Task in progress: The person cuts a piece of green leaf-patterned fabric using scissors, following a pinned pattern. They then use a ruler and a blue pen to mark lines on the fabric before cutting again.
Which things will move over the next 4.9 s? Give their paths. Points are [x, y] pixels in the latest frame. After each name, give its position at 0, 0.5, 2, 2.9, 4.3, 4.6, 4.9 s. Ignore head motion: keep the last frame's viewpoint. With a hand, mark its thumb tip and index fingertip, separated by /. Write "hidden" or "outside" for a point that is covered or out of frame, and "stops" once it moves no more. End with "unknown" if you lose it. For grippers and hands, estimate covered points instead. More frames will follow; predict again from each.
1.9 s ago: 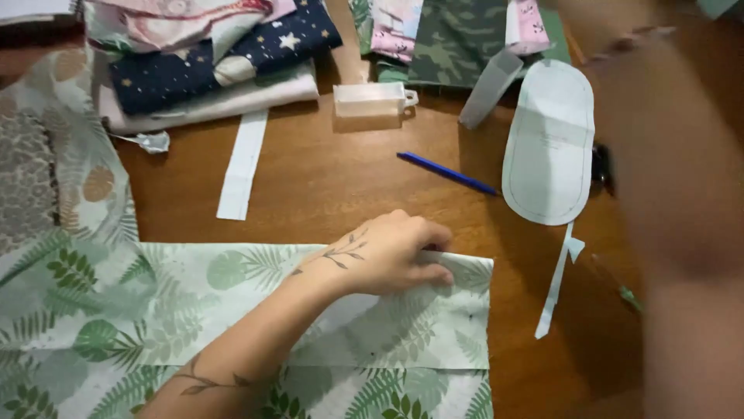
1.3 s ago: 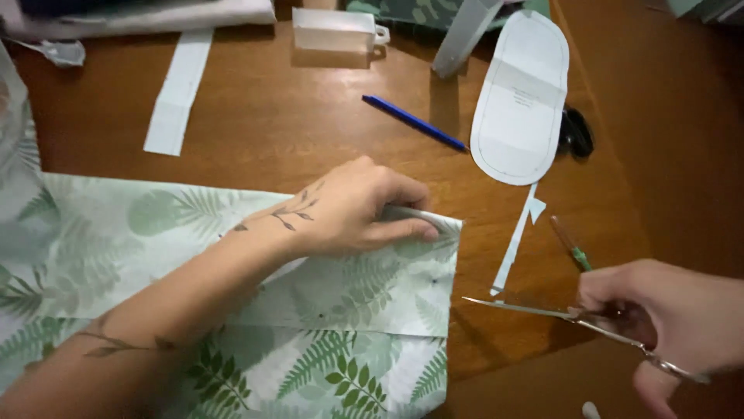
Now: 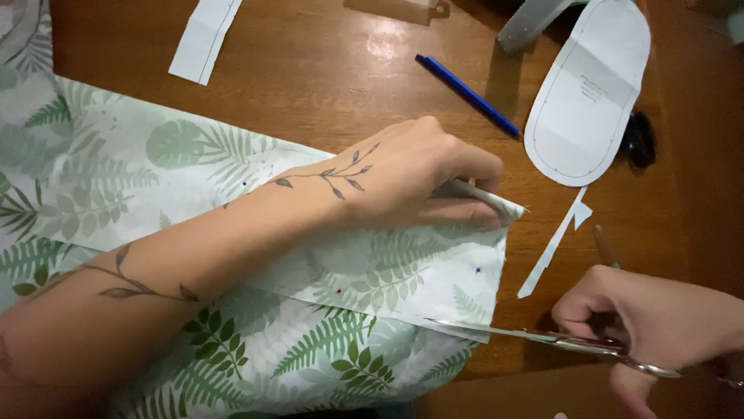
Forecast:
metal scissors: [556, 339] [552, 339] [535, 337] [522, 334] [504, 327] [492, 323] [490, 320]
large green leaf-patterned fabric: [250, 285] [252, 292] [249, 301] [248, 302] [239, 320] stops
left hand: [492, 218]/[463, 201] [500, 222]/[465, 204] [516, 219]/[468, 203] [517, 218]/[470, 203] [512, 220]/[475, 199] [515, 217]/[478, 193] [518, 213]/[484, 188]
right hand: outside/[617, 343] [612, 417]/[616, 339] outside/[606, 345] outside/[591, 343] [543, 408]/[576, 333] [515, 402]/[555, 353] [511, 392]/[551, 332]

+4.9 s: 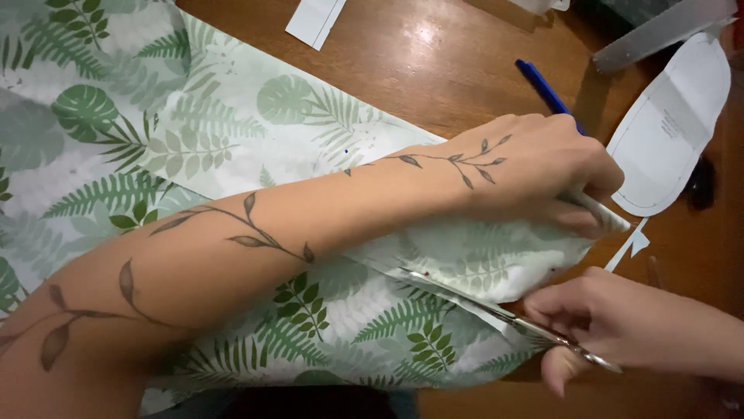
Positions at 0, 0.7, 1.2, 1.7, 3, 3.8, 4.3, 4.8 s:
metal scissors: [517, 322] [514, 316] [516, 313] [505, 312] [503, 309] [479, 303] [478, 312] [479, 328]
large green leaf-patterned fabric: [291, 285] [291, 294] [281, 268] [279, 255] [270, 270] [277, 276] [247, 248] [239, 243]
left hand: [582, 224]/[556, 194] [579, 222]/[560, 197] [536, 232]/[484, 158] [494, 180]/[449, 164] [498, 183]/[450, 147] [500, 186]/[461, 148] [408, 170]/[378, 131] [406, 167]/[403, 153]
right hand: [529, 392]/[579, 341] [527, 389]/[568, 347] [526, 379]/[573, 343] [573, 391]/[568, 341] [524, 386]/[560, 341] [519, 376]/[533, 349] [498, 388]/[538, 351] [507, 413]/[531, 383]

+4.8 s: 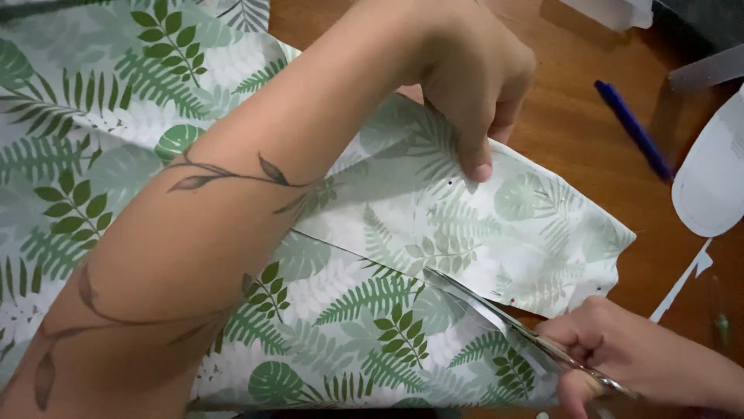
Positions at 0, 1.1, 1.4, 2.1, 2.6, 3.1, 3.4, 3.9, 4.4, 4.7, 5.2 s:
metal scissors: [523, 331] [503, 328] [504, 332] [491, 340] [479, 347] [463, 324] [461, 317] [451, 321] [433, 325] [424, 321] [404, 305]
large green leaf-patterned fabric: [296, 256] [297, 255] [297, 256] [295, 254] [294, 250] [297, 243] [297, 242] [296, 243] [292, 243] [286, 240] [233, 200]
left hand: [474, 183]/[465, 165] [482, 179]/[469, 165] [485, 180]/[473, 167] [483, 175]/[473, 163] [485, 173]/[470, 157] [491, 170]/[481, 156] [494, 173]/[495, 150] [491, 173]/[485, 152] [490, 167]/[486, 160] [494, 164]/[488, 153] [425, 120]/[489, 142]
right hand: [554, 414]/[580, 386] [559, 409]/[559, 384] [524, 414]/[564, 389] [496, 404]/[545, 405] [465, 411]/outside [466, 379]/[495, 391] [477, 401]/[491, 385] [430, 390]/[463, 401] [405, 392]/[434, 406] [395, 389]/[406, 406] [376, 363]/[412, 374]

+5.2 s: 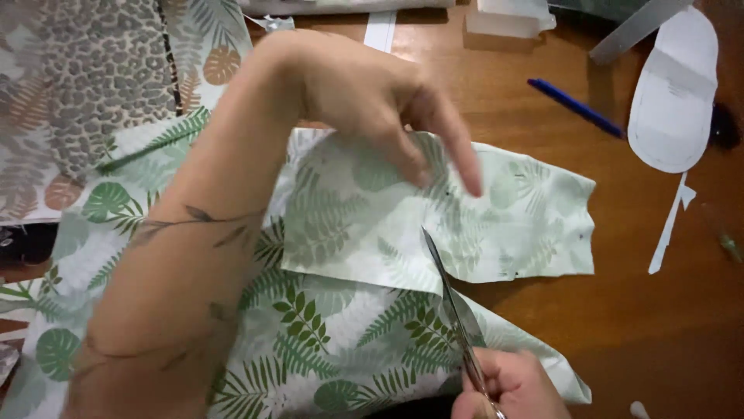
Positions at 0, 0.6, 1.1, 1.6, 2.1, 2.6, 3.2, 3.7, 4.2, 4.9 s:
metal scissors: [463, 338] [423, 304] [418, 299] [415, 300] [414, 302] [432, 289] [425, 290] [418, 279] [413, 274] [408, 257]
large green leaf-patterned fabric: [291, 291] [116, 107] [114, 95] [115, 91] [135, 102] [83, 54] [116, 92] [140, 105] [146, 91] [161, 93]
left hand: [428, 185]/[488, 185] [322, 160]/[385, 145] [323, 154]/[383, 140] [321, 153]/[387, 130] [333, 149]/[388, 122] [327, 128]/[378, 120] [310, 192]/[390, 134] [319, 189]/[396, 127] [324, 195]/[404, 129] [328, 189]/[408, 117]
right hand: [453, 403]/[492, 406] [412, 362]/[434, 366] [394, 346]/[424, 358] [388, 347]/[424, 355] [380, 336]/[418, 349] [427, 340]/[444, 346] [411, 336]/[449, 343] [409, 334]/[409, 344] [390, 326]/[418, 338] [393, 327]/[388, 326]

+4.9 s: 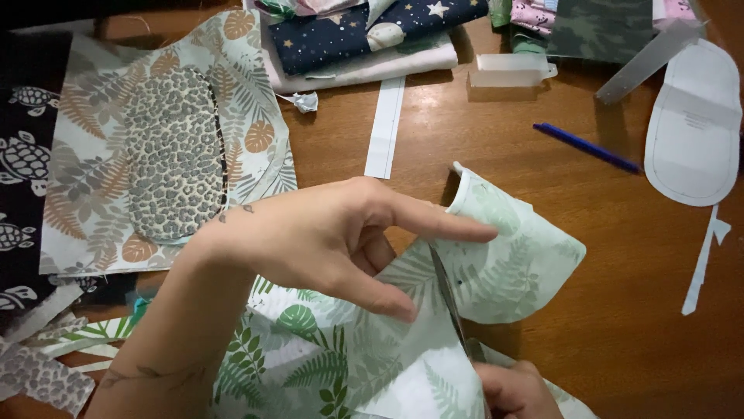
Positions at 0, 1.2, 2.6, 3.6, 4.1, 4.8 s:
metal scissors: [460, 332] [468, 368] [595, 238] [674, 155] [561, 209] [540, 246]
large green leaf-patterned fabric: [314, 355] [304, 355] [279, 244] stops
small pinned leaf-patterned fabric piece: hidden [516, 286] [517, 127] [518, 228] [458, 233] [464, 229]
left hand: [411, 319]/[491, 241] [410, 343]/[499, 265] [478, 191]/[472, 78] [513, 235]/[510, 156] [449, 227]/[461, 210] [472, 238]/[475, 203]
right hand: [456, 417]/[445, 407] [464, 418]/[467, 414] [628, 338]/[573, 294] [640, 241]/[592, 215] [593, 269]/[542, 270] [518, 304]/[482, 255]

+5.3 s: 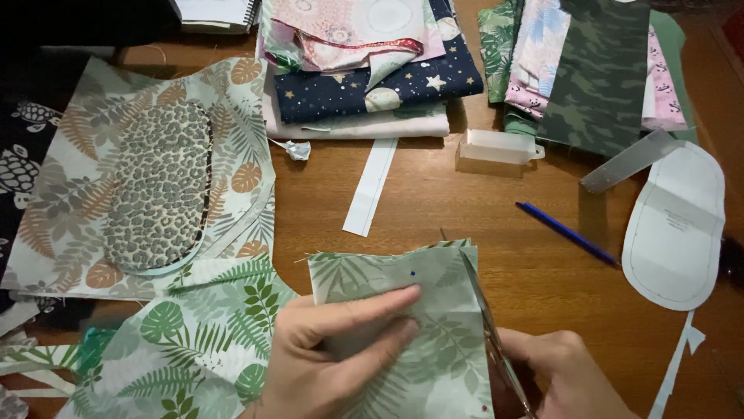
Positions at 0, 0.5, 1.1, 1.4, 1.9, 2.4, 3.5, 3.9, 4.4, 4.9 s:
metal scissors: [491, 332] [492, 333] [495, 336] [493, 336] [495, 338] [491, 338] [477, 347] [474, 355] [468, 365] [464, 363]
small pinned leaf-patterned fabric piece: [407, 332] [397, 326] [403, 336] [404, 336] [394, 332] [373, 320] [356, 331] [340, 332] [350, 359] [330, 359]
left hand: [416, 337]/[417, 295] [408, 333]/[406, 289] [411, 333]/[415, 291] [412, 333]/[416, 291] [402, 332]/[402, 289] [380, 324]/[385, 274] [362, 351]/[387, 298] [344, 353]/[376, 296] [361, 391]/[403, 340] [344, 389]/[386, 345]
right hand: [457, 408]/[446, 356] [495, 413]/[479, 387] [464, 409]/[454, 356] [465, 400]/[464, 375] [505, 418]/[468, 368] [497, 396]/[539, 398] outside/[537, 401] [484, 408]/[550, 395] outside outside/[534, 406]

